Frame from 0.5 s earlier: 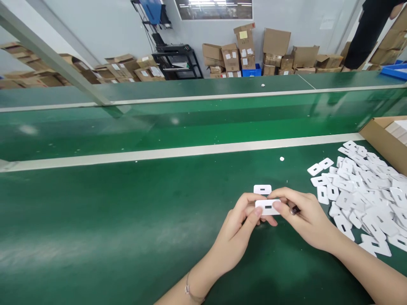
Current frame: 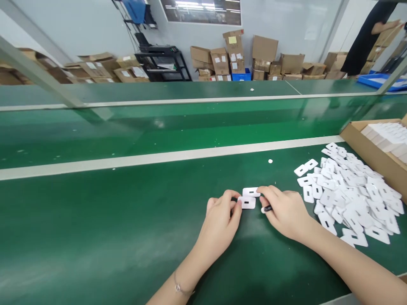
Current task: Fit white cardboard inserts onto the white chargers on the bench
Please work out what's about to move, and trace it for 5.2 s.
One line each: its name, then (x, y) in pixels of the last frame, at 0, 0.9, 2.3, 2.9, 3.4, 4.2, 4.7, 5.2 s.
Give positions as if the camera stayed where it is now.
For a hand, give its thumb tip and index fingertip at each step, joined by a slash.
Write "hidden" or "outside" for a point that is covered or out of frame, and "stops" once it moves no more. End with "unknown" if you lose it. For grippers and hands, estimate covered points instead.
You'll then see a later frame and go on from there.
white slotted cover plate: hidden (285, 187) (258, 213) (250, 204) stops
white slotted cover plate: hidden hidden hidden hidden hidden (262, 211) (254, 220) (260, 216)
small black-handled knife: (267, 208) hidden (291, 208) (284, 208) (284, 207) (284, 204) (281, 213) (278, 221)
left hand: (241, 200)/(242, 203) (245, 210)/(248, 197) (250, 212)/(258, 220) (241, 202)/(249, 207) (238, 197)/(237, 213) (250, 219)/(251, 196) (245, 207)/(246, 221) (250, 211)/(253, 220)
right hand: (266, 200)/(259, 198) (290, 193)/(283, 190) (272, 197)/(259, 181) (267, 197)/(269, 204) (300, 195)/(296, 190) (260, 198)/(273, 222) (253, 207)/(265, 226) (256, 224)/(253, 221)

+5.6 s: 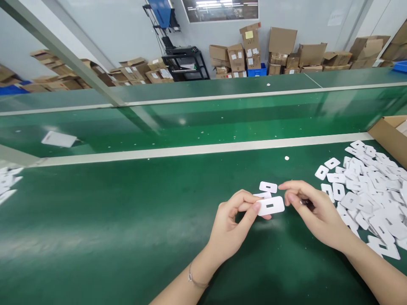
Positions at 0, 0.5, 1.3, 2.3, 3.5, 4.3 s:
white slotted cover plate: (270, 206) (276, 209) (272, 204) (263, 194) hidden hidden
small black-handled knife: (307, 202) (311, 198) (298, 222) hidden (291, 215) (302, 216)
left hand: (260, 202)/(266, 211) (266, 206)/(273, 217) (260, 199)/(267, 208) (250, 190)/(254, 191) (257, 195)/(269, 196) (256, 195)/(269, 198)
right hand: (291, 196)/(282, 197) (293, 188)/(284, 189) (271, 211)/(269, 198) (342, 180)/(331, 176) (284, 201)/(274, 188) (290, 195)/(299, 207)

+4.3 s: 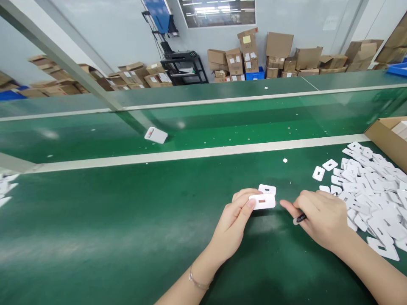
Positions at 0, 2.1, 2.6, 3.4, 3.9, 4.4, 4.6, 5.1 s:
white slotted cover plate: hidden hidden hidden hidden (260, 199) (256, 221) (257, 219) (260, 216)
white USB charger: (156, 136) (156, 136) (156, 136) (222, 214) (227, 196) (239, 216) (247, 220) (261, 217)
small black-handled knife: (300, 219) hidden (241, 117) (259, 165) (271, 196) (284, 233) (283, 234) (283, 228)

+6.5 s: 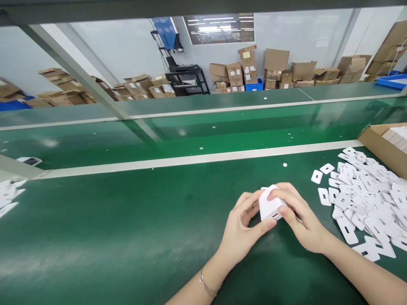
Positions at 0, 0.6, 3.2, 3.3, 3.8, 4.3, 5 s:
white slotted cover plate: (317, 176) (317, 176) (317, 176) (317, 177) (312, 176) (289, 193) (277, 211)
small black-handled knife: hidden hidden (344, 167) (341, 169) (322, 179) (319, 213) (303, 222)
left hand: (277, 220)/(272, 193) (271, 213)/(270, 195) (258, 201)/(257, 205) (259, 203)/(257, 203) (252, 197)/(249, 194) (239, 211)/(243, 197) (269, 211)/(267, 210)
right hand: (278, 205)/(266, 202) (276, 202)/(267, 203) (344, 167)/(339, 170) (332, 176)/(320, 176) (319, 178)/(312, 174) (290, 201)/(286, 191) (283, 208)/(283, 219)

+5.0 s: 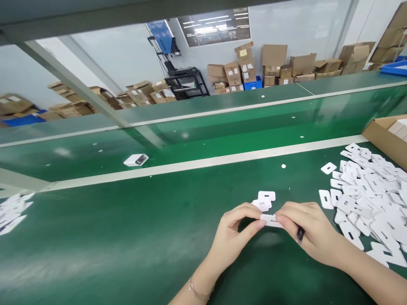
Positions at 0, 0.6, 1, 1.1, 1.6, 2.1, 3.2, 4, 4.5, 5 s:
white slotted cover plate: (272, 220) (274, 222) (268, 215) (269, 215) (264, 221) (269, 212) (267, 213) (269, 216) (264, 225) (268, 223)
white USB charger: (136, 160) (136, 160) (136, 160) (136, 160) (136, 160) (136, 160) (136, 160) (136, 160) (244, 140) (247, 171)
small black-handled knife: (300, 233) (296, 210) (308, 215) (298, 218) (294, 224) (298, 216) hidden (285, 233) (282, 255) (293, 250)
left hand: (264, 220)/(262, 219) (265, 219)/(263, 238) (258, 214)/(258, 232) (257, 212)/(258, 231) (253, 206)/(265, 232) (248, 201)/(259, 199) (260, 212)/(266, 226) (260, 211)/(263, 224) (243, 142)/(243, 139) unknown
right hand: (278, 217)/(279, 228) (274, 205)/(282, 206) (283, 201)/(277, 209) (277, 208)/(280, 224) (272, 216)/(279, 236) (275, 208)/(287, 229) (295, 183)/(297, 198) (271, 221)/(260, 209) (270, 238)/(251, 227) unknown

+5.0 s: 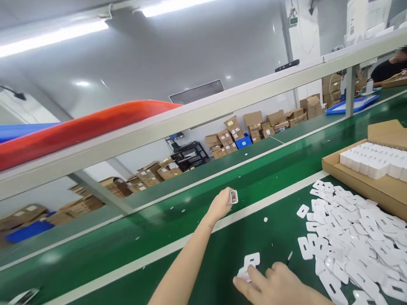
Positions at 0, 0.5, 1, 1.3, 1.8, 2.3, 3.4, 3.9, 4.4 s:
white slotted cover plate: (243, 299) (243, 296) outside outside outside outside (242, 304) (239, 303) (236, 293)
white USB charger: (220, 244) outside outside outside outside (220, 297) (213, 304) outside (210, 303)

